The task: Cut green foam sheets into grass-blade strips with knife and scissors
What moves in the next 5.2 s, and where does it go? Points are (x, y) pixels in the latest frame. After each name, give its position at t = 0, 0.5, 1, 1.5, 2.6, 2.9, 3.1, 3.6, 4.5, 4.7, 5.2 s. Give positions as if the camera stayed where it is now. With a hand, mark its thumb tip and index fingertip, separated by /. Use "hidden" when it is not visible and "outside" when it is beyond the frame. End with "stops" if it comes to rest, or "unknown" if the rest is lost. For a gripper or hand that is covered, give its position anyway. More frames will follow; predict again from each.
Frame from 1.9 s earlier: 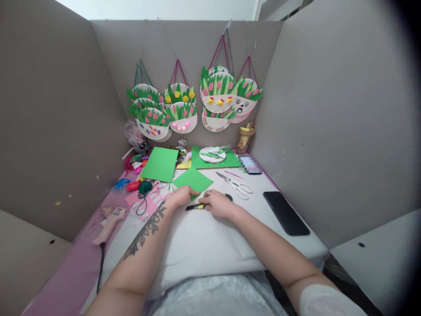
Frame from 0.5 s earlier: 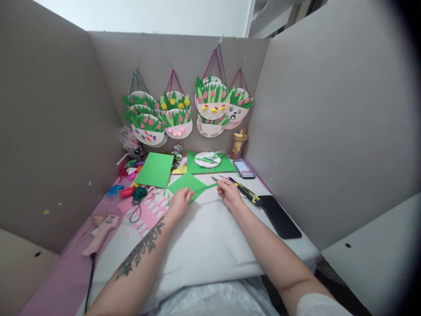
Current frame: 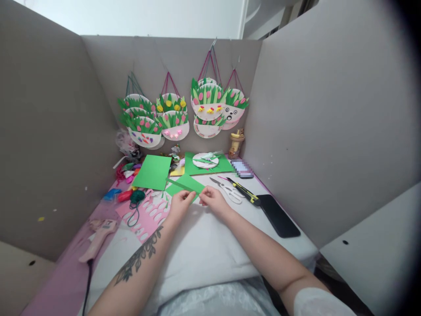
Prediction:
white-handled scissors: (228, 190) (225, 189) (217, 187) (197, 202) stops
green foam strip: (184, 186) (176, 186) (175, 186) (175, 185) (173, 184) (172, 183) (171, 183) (170, 182) (167, 179) stops
left hand: (195, 192)/(193, 199) (183, 187)/(183, 194) (182, 187)/(181, 193) (177, 183)/(176, 187) (177, 184)/(176, 190) (176, 184)/(176, 190) (176, 184)/(175, 191) (177, 184)/(176, 190) (178, 185)/(178, 190) stops
right hand: (200, 194)/(203, 196) (236, 196)/(234, 192) (219, 195)/(220, 194) (198, 219)/(199, 211) (201, 219)/(199, 212) (199, 217)/(200, 211) (200, 218)/(199, 211) (202, 217)/(200, 211) (205, 215)/(205, 210) stops

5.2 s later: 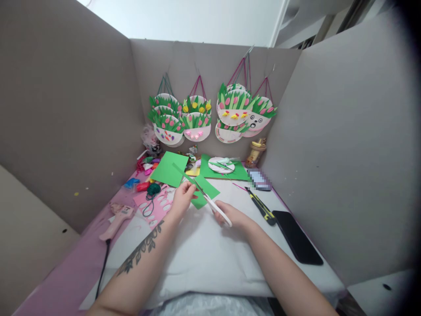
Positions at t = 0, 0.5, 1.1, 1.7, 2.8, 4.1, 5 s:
white-handled scissors: (213, 204) (214, 204) (214, 203) (213, 205) (213, 205) hidden (198, 204)
green foam strip: (185, 176) (187, 176) (188, 177) (189, 177) (189, 179) (209, 193) (171, 174)
left hand: (197, 186)/(195, 190) (197, 186)/(195, 190) (197, 185)/(195, 189) (198, 187)/(196, 191) (195, 185)/(193, 189) (214, 202)/(209, 207) (183, 177)/(181, 182)

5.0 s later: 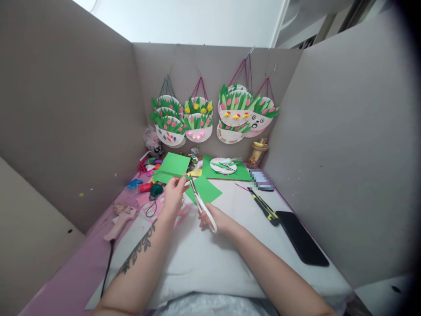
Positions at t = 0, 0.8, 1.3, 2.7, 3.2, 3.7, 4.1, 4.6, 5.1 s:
white-handled scissors: (201, 205) (203, 203) (206, 204) stops
green foam strip: (174, 175) (177, 175) (178, 173) (182, 174) (186, 174) (187, 174) (187, 175) (191, 179) (189, 179)
left hand: (186, 177)/(184, 182) (189, 182)/(186, 186) (191, 180)/(188, 186) (192, 180)/(189, 187) (196, 184)/(193, 190) (197, 184)/(193, 191) (194, 183)/(191, 187) (197, 186)/(193, 191) (194, 183)/(192, 187)
right hand: (198, 219)/(202, 215) (204, 220)/(206, 215) (208, 218)/(209, 215) (212, 219)/(212, 215) stops

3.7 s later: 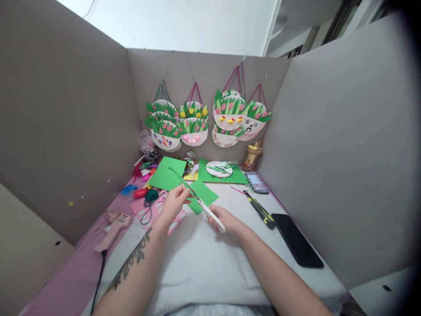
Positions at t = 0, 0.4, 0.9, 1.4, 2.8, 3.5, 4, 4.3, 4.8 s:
green foam strip: (183, 180) (183, 181) (186, 184) (185, 184) (186, 185) (189, 187) (189, 187) (191, 189) (193, 192)
right hand: (212, 225)/(210, 219) (211, 225)/(210, 220) (210, 224)/(209, 218) (209, 224)/(209, 219) (209, 225)/(209, 219) (206, 223)/(208, 219) stops

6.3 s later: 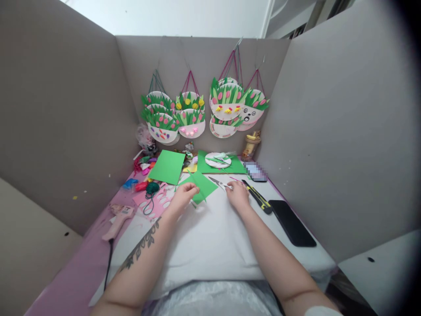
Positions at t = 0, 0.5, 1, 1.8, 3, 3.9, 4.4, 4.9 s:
green foam strip: (197, 189) (200, 189) (201, 188) (200, 190) (202, 192) (201, 191) (193, 191) (182, 189)
left hand: (199, 189)/(196, 192) (203, 190)/(200, 195) (206, 191)/(205, 194) (207, 194)/(206, 196) unknown
right hand: (226, 189)/(226, 187) (205, 199)/(210, 203) (206, 198)/(205, 201) (206, 197)/(206, 198) (207, 199)/(208, 202) (207, 196)/(205, 194) (207, 198)/(207, 201) (210, 196)/(209, 199)

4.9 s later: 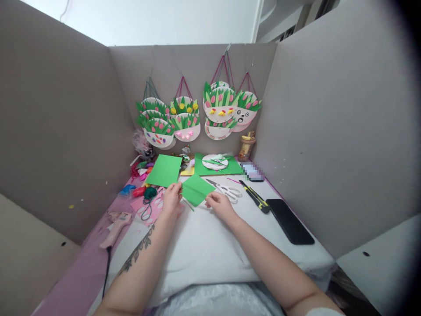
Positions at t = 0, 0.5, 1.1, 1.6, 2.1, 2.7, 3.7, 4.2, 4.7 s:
green foam strip: (180, 192) (183, 192) (189, 199) (189, 200) (190, 192) (189, 196) (188, 195) (184, 191) (189, 192)
thin green foam blade: (198, 192) (201, 190) (219, 162) (222, 161) hidden hidden hidden hidden hidden
left hand: (181, 182)/(178, 189) (188, 184)/(188, 188) (192, 188)/(194, 191) (193, 191)/(194, 194) (197, 189)/(195, 189) (192, 188)/(189, 187) (194, 187)/(187, 192) (196, 188)/(187, 190) (198, 190)/(194, 191)
right hand: (207, 198)/(207, 202) (207, 197)/(208, 202) (227, 164)/(225, 163) (229, 164)/(228, 166) (200, 202)/(199, 200) (199, 201)/(202, 203) (200, 197)/(202, 199) (201, 195)/(202, 197) (202, 196)/(204, 201)

